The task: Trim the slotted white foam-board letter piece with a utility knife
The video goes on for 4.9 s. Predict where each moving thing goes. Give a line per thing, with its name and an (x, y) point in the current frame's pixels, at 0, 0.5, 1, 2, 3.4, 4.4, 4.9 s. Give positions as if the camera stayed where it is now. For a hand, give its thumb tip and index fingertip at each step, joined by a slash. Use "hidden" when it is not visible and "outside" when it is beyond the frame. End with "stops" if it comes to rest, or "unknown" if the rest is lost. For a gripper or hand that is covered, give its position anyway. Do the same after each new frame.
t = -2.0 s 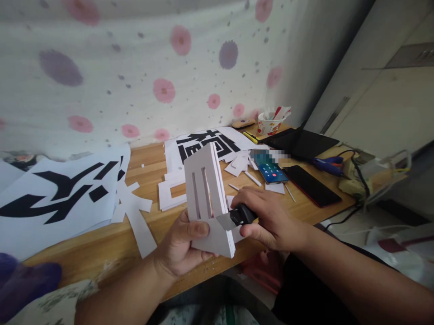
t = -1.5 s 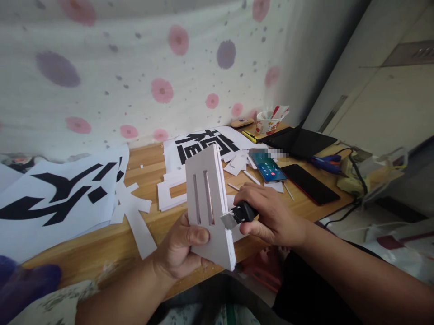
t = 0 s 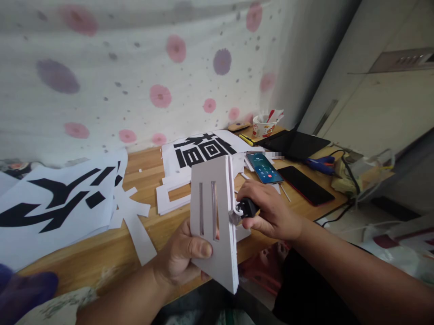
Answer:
white foam-board piece with two slots: (213, 219) (216, 218) (218, 223) (216, 207) outside outside outside
black utility knife: (246, 209) (246, 208) (250, 202) (253, 199) (296, 249) (282, 256) (279, 251)
left hand: (212, 250)/(220, 240) (216, 245)/(222, 234) (215, 252)/(223, 241) (225, 229)/(229, 217) (260, 210)/(230, 252) (265, 223)/(250, 248) (273, 228)/(251, 262)
right hand: (245, 229)/(239, 207) (244, 229)/(237, 207) (246, 222)/(242, 203) (228, 205)/(231, 203) (289, 254)/(291, 256) (281, 254)/(276, 255) (279, 250)/(272, 250)

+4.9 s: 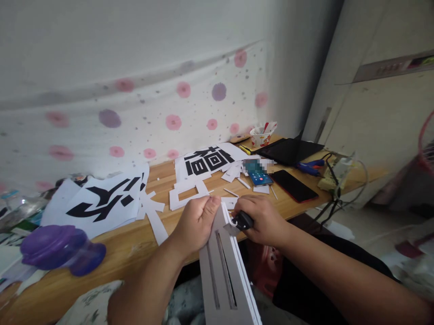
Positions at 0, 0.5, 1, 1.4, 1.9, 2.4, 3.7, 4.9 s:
white foam-board piece with two slots: (224, 269) (225, 270) (223, 275) (217, 277) (222, 278) (209, 257) (209, 213) (215, 213)
black utility knife: (242, 221) (240, 221) (240, 215) (241, 205) (246, 195) (237, 202) (230, 199) (248, 199)
left hand: (219, 194)/(215, 218) (217, 195)/(211, 218) (219, 197)/(211, 221) (212, 199)/(205, 220) (216, 201)/(209, 223) (194, 194)/(186, 215) (194, 174)/(188, 191) (220, 208)/(218, 199)
right hand: (243, 221)/(237, 220) (240, 219)/(235, 218) (239, 215)/(237, 215) (238, 207)/(241, 209) (225, 200)/(232, 202) (219, 212)/(223, 217) (215, 209)/(220, 206) (228, 209)/(233, 208)

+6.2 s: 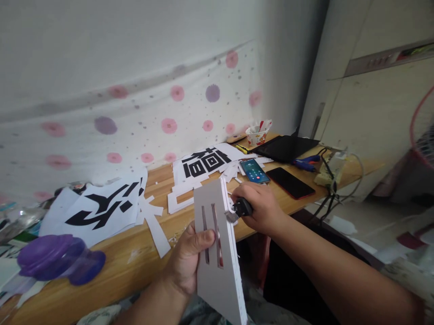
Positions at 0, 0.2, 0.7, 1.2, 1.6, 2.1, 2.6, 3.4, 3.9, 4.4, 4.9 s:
white foam-board piece with two slots: (216, 246) (221, 250) (206, 218) (202, 216) (206, 222) (206, 227) (209, 227) (211, 231) (213, 237) (215, 239) (211, 235)
black utility knife: (241, 208) (250, 192) (244, 194) (231, 222) (233, 218) (234, 216) (236, 213) (238, 213) (239, 214) (239, 212) (248, 198)
left hand: (215, 234)/(219, 234) (219, 237)/(222, 235) (207, 212)/(205, 207) (200, 208)/(202, 206) (205, 214)/(208, 209) (206, 219)/(207, 215) (207, 220)/(210, 215) (209, 224)/(212, 218) (212, 228)/(216, 220) (214, 231)/(218, 225) (212, 227)/(214, 221)
right hand: (241, 203)/(235, 202) (244, 192)/(240, 192) (226, 201)/(231, 206) (228, 221)/(224, 222) (232, 217)/(226, 217) (233, 214)/(227, 214) (234, 208)/(229, 210) (234, 210)/(231, 212) (235, 211)/(231, 213) (235, 207)/(231, 209) (237, 196)/(237, 199)

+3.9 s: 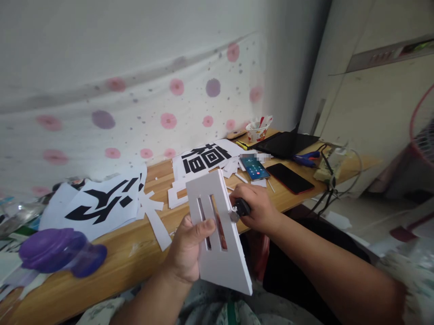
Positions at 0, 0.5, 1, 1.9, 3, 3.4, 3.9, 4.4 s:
white foam-board piece with two slots: (216, 229) (218, 232) (215, 227) (224, 226) (224, 234) (217, 215) (215, 210) (210, 207)
black utility knife: (241, 208) (241, 206) (250, 192) (258, 188) (256, 184) (254, 191) (248, 196) (251, 198)
left hand: (216, 220)/(219, 213) (217, 223)/(220, 218) (216, 220)/(217, 214) (226, 218)/(225, 214) (224, 225)/(227, 222) (221, 211)/(220, 203) (216, 205)/(218, 200) (215, 202)/(212, 195)
right hand: (238, 205)/(233, 206) (237, 201)/(233, 203) (239, 191)/(239, 193) (238, 191)/(242, 198) (247, 185)/(244, 184) (237, 190)/(238, 197) (230, 204)/(235, 211) (233, 204)/(237, 209)

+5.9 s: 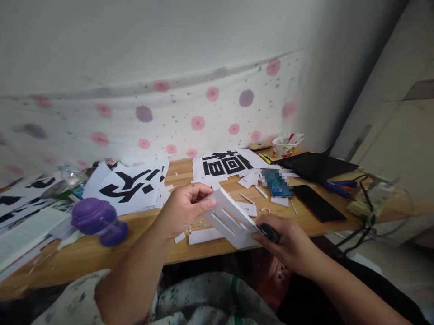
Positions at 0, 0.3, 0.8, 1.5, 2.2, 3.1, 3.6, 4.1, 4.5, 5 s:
white foam-board piece with two slots: (229, 219) (230, 227) (234, 212) (252, 226) (254, 224) (245, 218) (239, 208) (248, 202) (242, 214) (245, 214)
black utility knife: (268, 233) (266, 239) (300, 223) (282, 246) (306, 235) (293, 215) (280, 213) (292, 212) (299, 205) (309, 202)
left hand: (216, 202)/(215, 197) (220, 218)/(219, 216) (210, 206)/(203, 202) (256, 229)/(260, 227) (239, 227)/(262, 218) (250, 219)/(253, 215) (249, 220)/(261, 213) (235, 202)/(242, 182) (224, 202)/(226, 202) (232, 226)/(231, 213)
right hand: (254, 234)/(260, 239) (260, 238)/(257, 240) (268, 219)/(271, 219) (268, 234)/(262, 229) (274, 226)/(274, 218) (267, 214)/(267, 203) (262, 202)/(257, 200) (271, 204)/(268, 197) (270, 210)/(265, 199) (273, 210)/(269, 198)

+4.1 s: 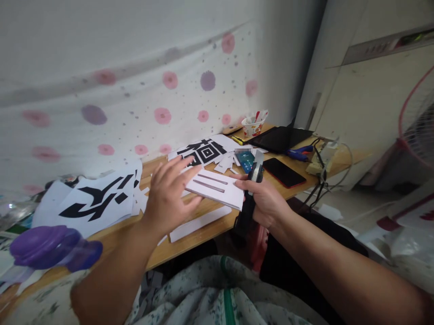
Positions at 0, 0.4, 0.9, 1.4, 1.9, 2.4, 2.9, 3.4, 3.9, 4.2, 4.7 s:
white foam-board piece with two slots: (214, 187) (207, 201) (208, 200) (208, 201) (216, 202) (208, 213) (194, 204) (207, 215) (207, 217) (207, 212) (209, 209)
black utility knife: (254, 187) (256, 180) (263, 174) (264, 179) (270, 174) (255, 177) (239, 192) (239, 195) (245, 191) (228, 205) (227, 206)
left hand: (200, 191)/(201, 169) (187, 194)/(192, 193) (193, 217)/(195, 203) (191, 213)/(193, 201) (177, 202)/(183, 208) (173, 199)/(185, 201) (177, 198)/(180, 194) (212, 203)/(212, 192) (218, 205)/(211, 214) (212, 206)/(209, 212) (213, 206)/(204, 221)
right hand: (234, 184)/(232, 178) (231, 191)/(228, 181) (235, 189)/(231, 179) (234, 192)/(229, 180) (242, 187)/(240, 179) (229, 195)/(229, 186) (216, 196)/(226, 196) (222, 207)/(236, 207) (229, 199)/(229, 188) (220, 213)/(228, 208) (217, 211)/(228, 209)

